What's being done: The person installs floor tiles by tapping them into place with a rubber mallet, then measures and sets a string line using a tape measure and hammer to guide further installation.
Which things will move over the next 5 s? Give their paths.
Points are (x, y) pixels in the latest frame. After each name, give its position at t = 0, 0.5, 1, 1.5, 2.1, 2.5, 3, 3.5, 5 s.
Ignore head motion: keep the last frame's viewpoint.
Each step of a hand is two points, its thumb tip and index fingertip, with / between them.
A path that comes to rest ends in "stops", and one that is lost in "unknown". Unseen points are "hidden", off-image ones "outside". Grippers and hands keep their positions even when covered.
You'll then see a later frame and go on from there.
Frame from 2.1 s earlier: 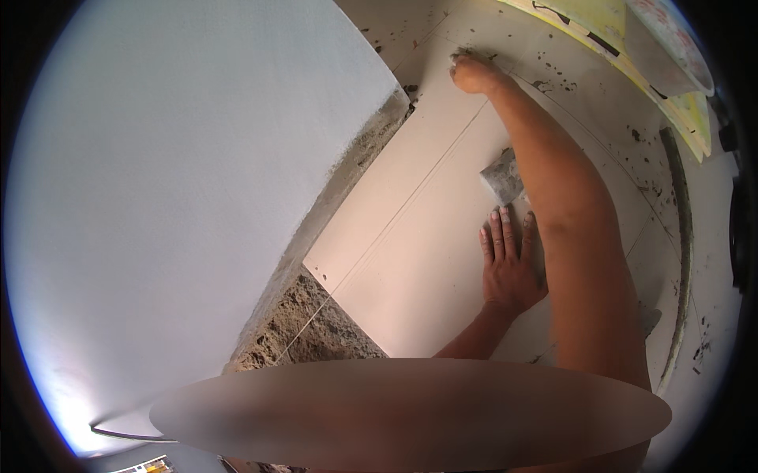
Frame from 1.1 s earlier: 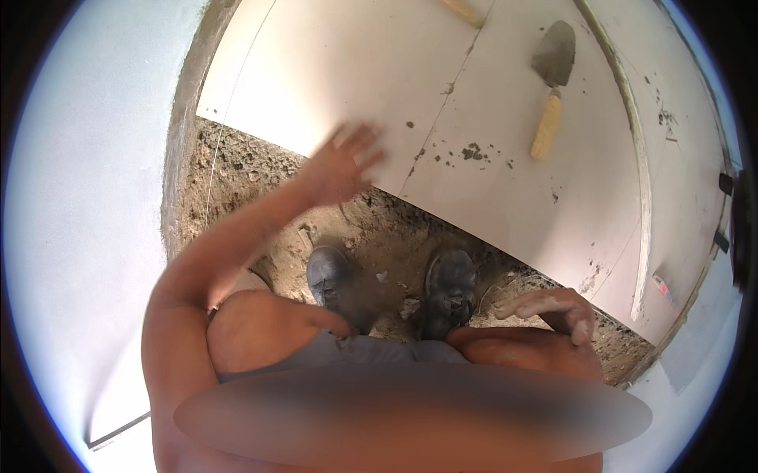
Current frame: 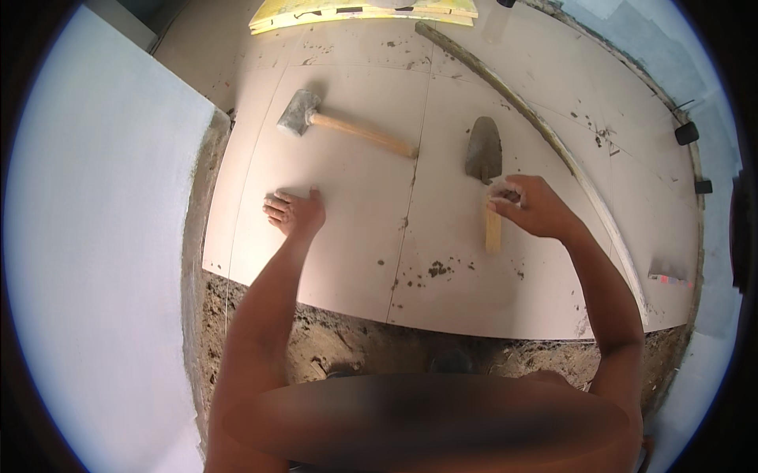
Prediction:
white plastic tub of tile spacers: outside outside outside (332, 25) (341, 71) stops
left hand: (313, 189)/(274, 194) (311, 165)/(275, 182) unknown
right hand: (494, 205)/(496, 194) (404, 6)/outside outside (386, 58)/(387, 46) (342, 59)/(337, 59) (339, 57)/(338, 55) outside (445, 250)/(451, 243) (411, 304)/(402, 301)

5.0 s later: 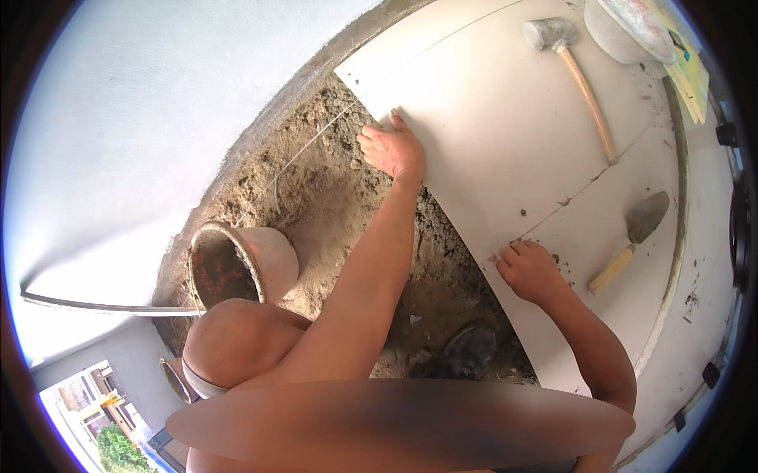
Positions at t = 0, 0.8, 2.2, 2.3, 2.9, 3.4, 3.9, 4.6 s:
left hand: (394, 113)/(379, 133) (387, 113)/(367, 129) (379, 114)/(364, 134) (379, 114)/(362, 134) (377, 113)/(362, 135) (381, 113)/(367, 133) (377, 109)/(355, 127) (508, 234)/(497, 151)
right hand: (507, 268)/(502, 258) (517, 270)/(511, 257) (639, 137)/(637, 144) (639, 135)/(637, 141) (636, 130)/(637, 135) (634, 130)/(633, 139) (625, 240)/(631, 248) (609, 269)/(611, 276)

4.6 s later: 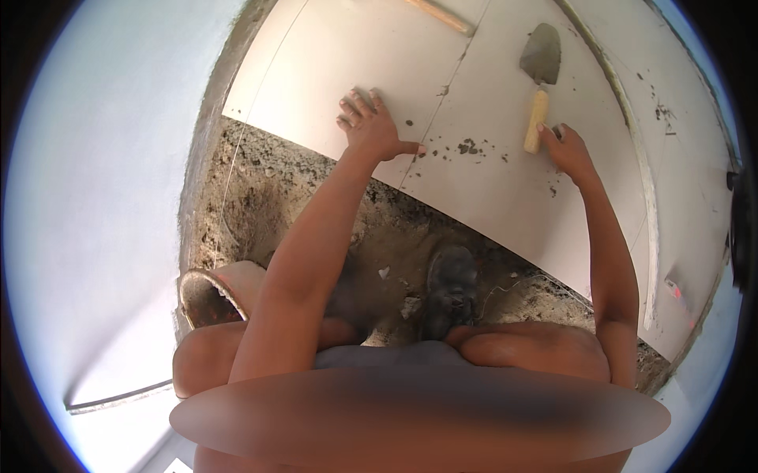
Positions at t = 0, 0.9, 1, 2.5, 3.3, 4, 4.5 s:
mortar bucket with yellow handle: (220, 296) (220, 296) (220, 296) (223, 283) (474, 166) (645, 229) (618, 205)
left hand: (420, 152)/(369, 93) (418, 156)/(375, 94) (419, 153)/(381, 91) (150, 314)/(165, 315) unknown
right hand: (540, 124)/(555, 135) (597, 245)/(570, 219) (608, 359)/(577, 324) (472, 260)/(479, 245) (449, 299)/(447, 293) (473, 332)/(466, 318) (561, 378)/(524, 356)

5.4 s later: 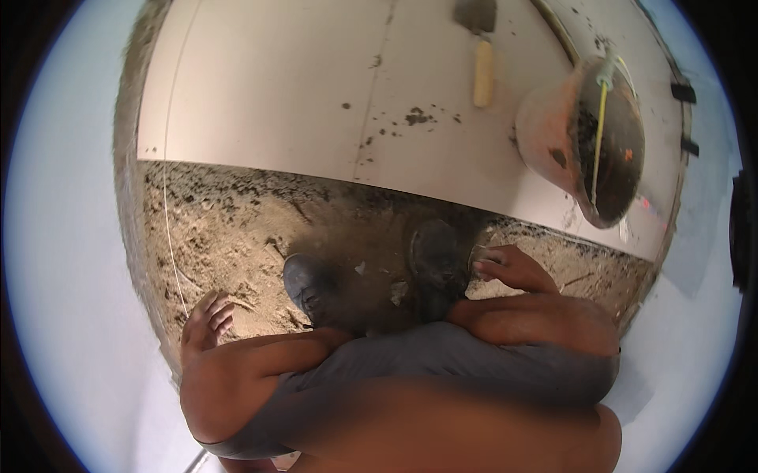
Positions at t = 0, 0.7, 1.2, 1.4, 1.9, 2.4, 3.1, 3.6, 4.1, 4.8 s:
metal stake with string tied on: (555, 294) (555, 294) (555, 294) (555, 294) (555, 294) (555, 294) (555, 294) (544, 271) (535, 266) (500, 304)
left hand: (198, 304)/(212, 292) (181, 386)/(188, 359) (250, 427)/(234, 403) (269, 436)/(240, 412) (331, 399)/(315, 375) (487, 358)/(488, 339) (501, 314)/(498, 304) (524, 273)/(521, 264) (526, 280)/(522, 273) (492, 393)/(477, 390)
right hand: (478, 268)/(486, 272) (427, 270)/(451, 273) (449, 363)/(444, 343) (456, 455)/(449, 424) outside/(398, 464) outside/(388, 470) outside outside outside (473, 354)/(463, 353)

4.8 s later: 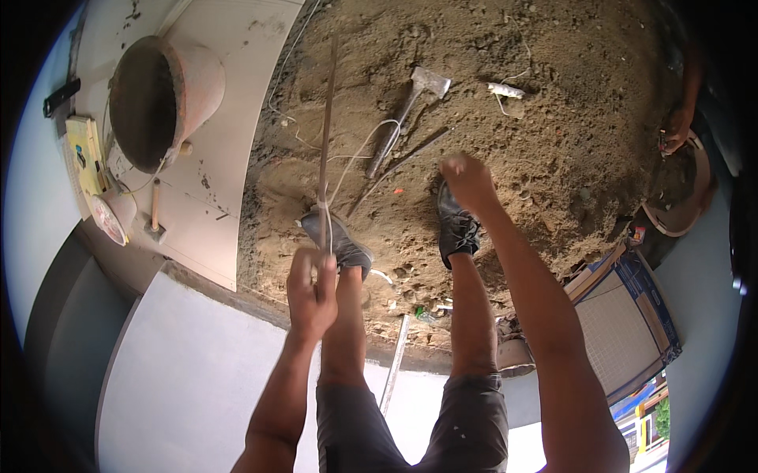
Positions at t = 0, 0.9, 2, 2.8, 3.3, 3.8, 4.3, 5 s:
metal stake with string tied on: (327, 148) (331, 324) (362, 291) stops
metal hammer: (409, 109) (486, 192) (357, 389) (306, 330) (348, 360) (357, 386) (353, 360) (336, 292)
long aluminium straightedge: (394, 364) (394, 364) (394, 364) (393, 403) (448, 436) (469, 414) (475, 400) (475, 400)
left hand: (329, 259)/(327, 262) (342, 392)/(342, 398) (435, 377)/(463, 361) (381, 405)/(403, 406) (440, 426)/(454, 424) (465, 408)/(473, 405) (468, 354)/(464, 359) (443, 316)/(435, 318)
right hand: (441, 165)/(449, 168) (523, 92)/(519, 92) (380, 365)/(391, 334) (323, 262)/(318, 254) (360, 316)/(354, 308) (366, 368)/(359, 358) (364, 330)/(362, 318) (378, 251)/(372, 234)

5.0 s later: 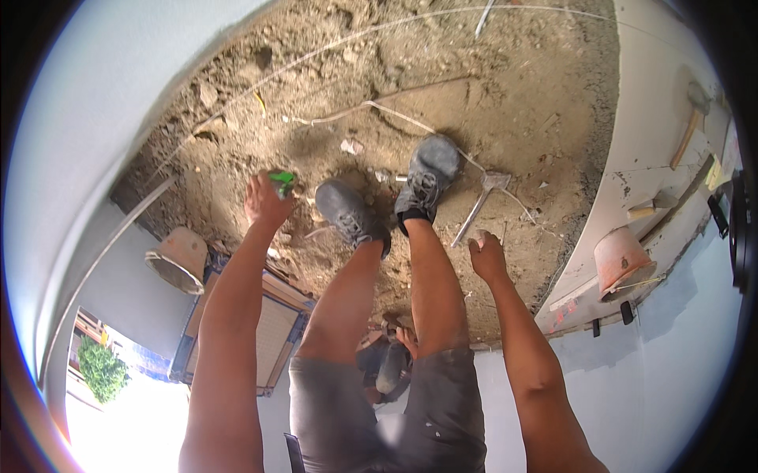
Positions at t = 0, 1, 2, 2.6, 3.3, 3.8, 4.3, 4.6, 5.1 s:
green and black tape measure: (280, 183) (302, 116) (220, 108) (219, 99) (219, 91) (226, 85) stops
left hand: (287, 195)/(269, 168) (318, 83)/(332, 89) (231, 72)/(233, 76) (223, 62)/(228, 75) (226, 51)/(231, 64) (228, 47)/(234, 55) stops
right hand: (472, 238)/(480, 229) (337, 108)/(328, 81) outside outside outside (305, 1)/(305, 1) outside outside (476, 74)/(479, 73)

